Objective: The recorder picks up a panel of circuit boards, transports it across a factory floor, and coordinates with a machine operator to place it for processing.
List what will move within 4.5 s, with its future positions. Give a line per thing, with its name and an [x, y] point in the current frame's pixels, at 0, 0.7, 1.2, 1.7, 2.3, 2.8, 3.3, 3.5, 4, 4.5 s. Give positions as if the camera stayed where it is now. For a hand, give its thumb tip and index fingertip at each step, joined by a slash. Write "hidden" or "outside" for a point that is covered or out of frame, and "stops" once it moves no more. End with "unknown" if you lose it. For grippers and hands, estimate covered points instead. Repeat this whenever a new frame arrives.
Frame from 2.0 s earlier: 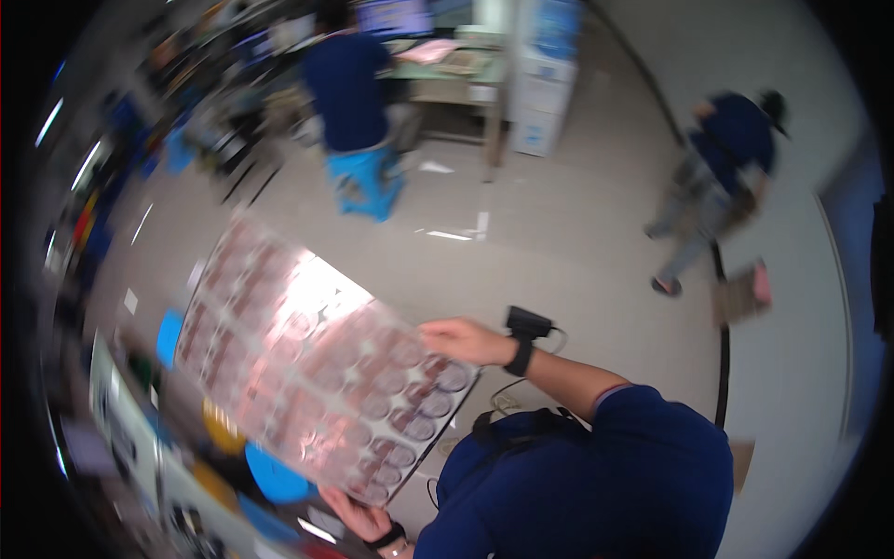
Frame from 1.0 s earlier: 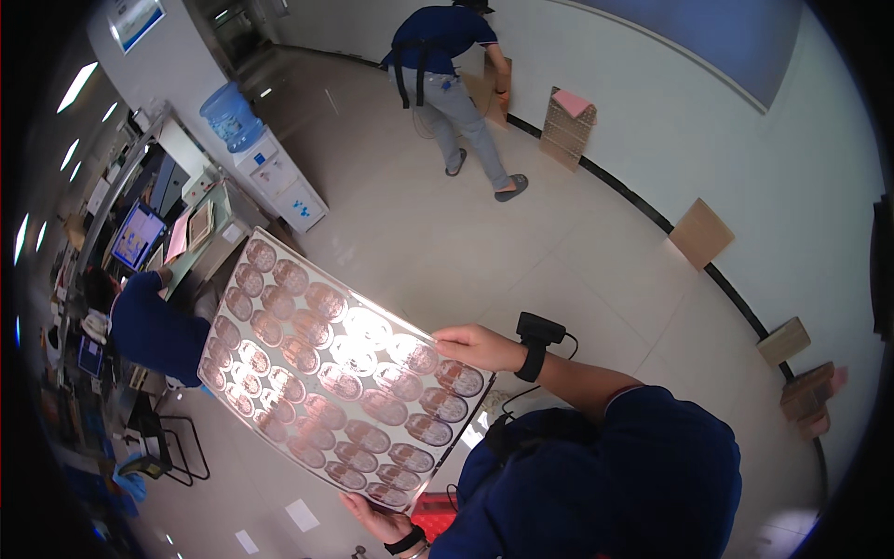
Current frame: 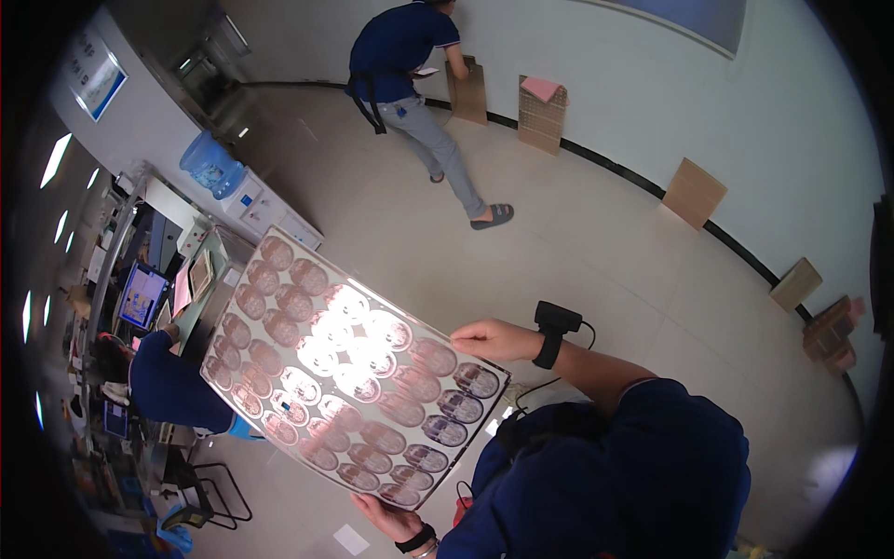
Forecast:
copper circuit board panel with oval patterns: [335, 375] [349, 360] [373, 345] [363, 292] [426, 288] [487, 292] [502, 273] [512, 281] [509, 284] [502, 286]
left hand: [361, 496]/[355, 480] [353, 498]/[352, 478] [328, 502]/[335, 472] [363, 443]/[375, 423] [341, 417]/[351, 399] [342, 355]/[356, 341] [351, 323]/[364, 312] [355, 321]/[364, 308] [356, 326]/[362, 309] [352, 332]/[355, 317]
right hand: [457, 345]/[444, 344] [460, 333]/[438, 336] [497, 356]/[475, 341] [464, 381]/[450, 353] [673, 302]/[660, 268] [644, 309]/[630, 289] unknown

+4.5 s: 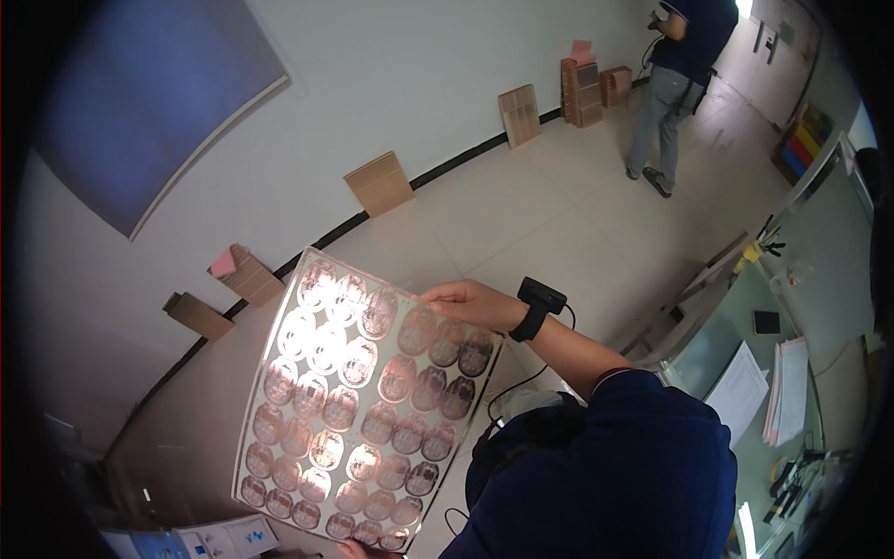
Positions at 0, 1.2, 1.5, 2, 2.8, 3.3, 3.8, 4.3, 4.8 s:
copper circuit board panel with oval patterns: [358, 408] [364, 415] [367, 411] [365, 422] [396, 470] [416, 486] [434, 496] [499, 486] [527, 465]
left hand: [347, 541]/[339, 531] [363, 555]/[361, 539] [360, 548]/[362, 533] outside/[378, 549] outside outside outside [670, 480]/[651, 490] [681, 389]/[660, 397]
right hand: [436, 309]/[420, 307] [423, 317]/[409, 318] [426, 318]/[413, 319] [421, 322]/[408, 325] [414, 354]/[401, 364] [408, 360]/[397, 370] [398, 365]/[389, 379] [392, 386]/[392, 402] [365, 412]/[370, 430]

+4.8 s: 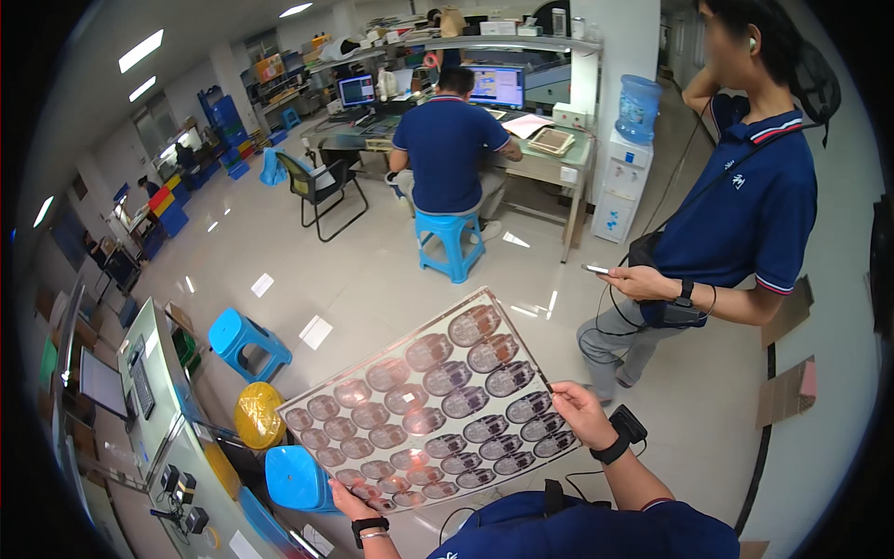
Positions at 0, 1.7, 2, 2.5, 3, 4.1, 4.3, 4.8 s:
copper circuit board panel with oval patterns: [433, 416] [378, 299] [345, 295] [293, 260] [252, 242] [215, 212] [207, 204] [216, 190]
left hand: [330, 481]/[348, 479] [334, 394]/[347, 392] [315, 363]/[325, 364] [275, 342]/[282, 338] [227, 306]/[234, 303] [189, 250]/[195, 251] [180, 241]/[186, 242] [191, 223]/[195, 224]
right hand: [556, 399]/[547, 390] [454, 233]/[451, 235] [411, 225]/[409, 227] [337, 200]/[334, 204] [291, 198]/[289, 200] [238, 189]/[237, 189] [227, 184]/[228, 184] [234, 171]/[235, 172]

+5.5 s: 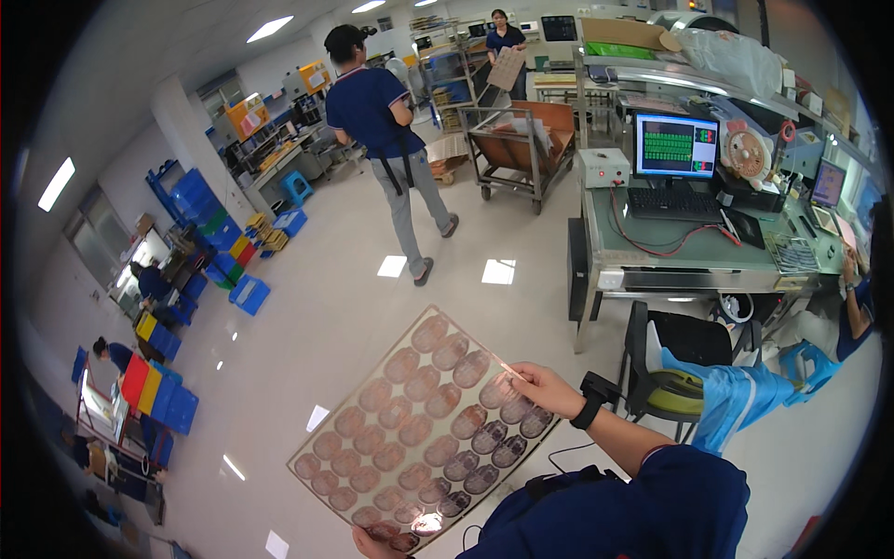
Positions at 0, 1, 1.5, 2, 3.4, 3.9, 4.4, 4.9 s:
copper circuit board panel with oval patterns: [425, 430] [418, 259] [430, 214] [455, 190] [523, 155] [535, 153] [516, 149] [438, 169]
left hand: [356, 524]/[379, 533] [340, 294]/[349, 296] [357, 232]/[363, 236] [388, 197]/[394, 201] [476, 135]/[477, 137] [485, 134]/[487, 136] [472, 141]/[475, 142] [419, 175]/[422, 175]
right hand: [514, 382]/[504, 373] [480, 219]/[478, 219] [475, 182]/[475, 182] [498, 166]/[498, 166] [553, 134]/[555, 135] [562, 129]/[564, 130] [549, 117]/[548, 119] [491, 136]/[491, 139]

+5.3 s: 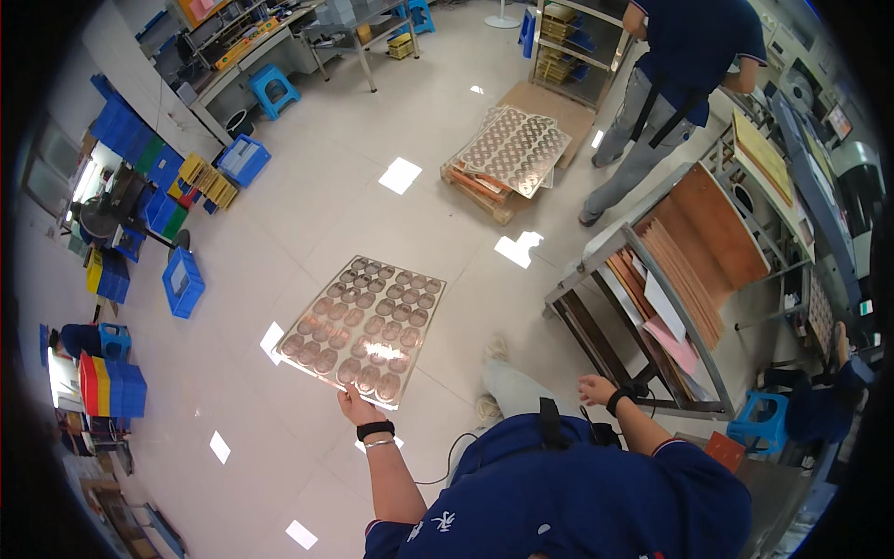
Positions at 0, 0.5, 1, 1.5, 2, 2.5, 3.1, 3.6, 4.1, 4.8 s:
copper circuit board panel with oval patterns: [366, 327] [365, 243] [365, 174] [393, 103] [438, 81] [505, 83] [547, 104] stops
left hand: [348, 384]/[353, 387] [332, 287]/[337, 291] [330, 201]/[334, 203] [365, 116]/[365, 119] [409, 81]/[410, 83] [486, 69]/[483, 70] [491, 92]/[491, 95] [503, 69]/[507, 69] [434, 119]/[433, 124] [480, 247]/[482, 255]
right hand: [581, 389]/[578, 382] [541, 313]/[537, 314] [534, 272]/[531, 276] [468, 212]/[470, 214] [496, 157]/[495, 159] [432, 166]/[430, 171] [434, 111]/[437, 117] [410, 12]/[416, 8] outside outside

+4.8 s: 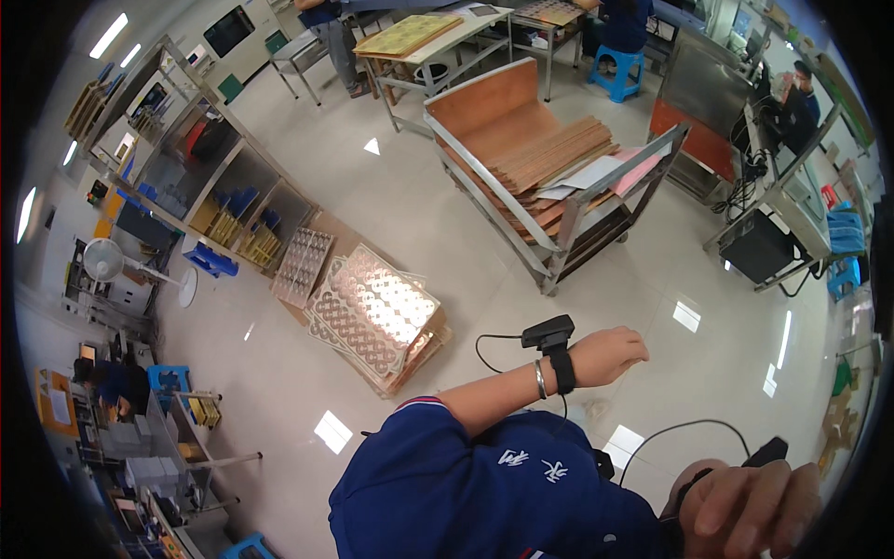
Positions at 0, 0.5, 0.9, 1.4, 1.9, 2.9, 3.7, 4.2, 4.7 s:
left hand: [635, 362]/[642, 359] [712, 302]/[715, 298] [563, 300]/[551, 287] [519, 337]/[494, 340] [571, 342]/[548, 346] [541, 348]/[513, 354] [589, 336]/[575, 341] [617, 327]/[609, 327] [611, 310]/[603, 310]

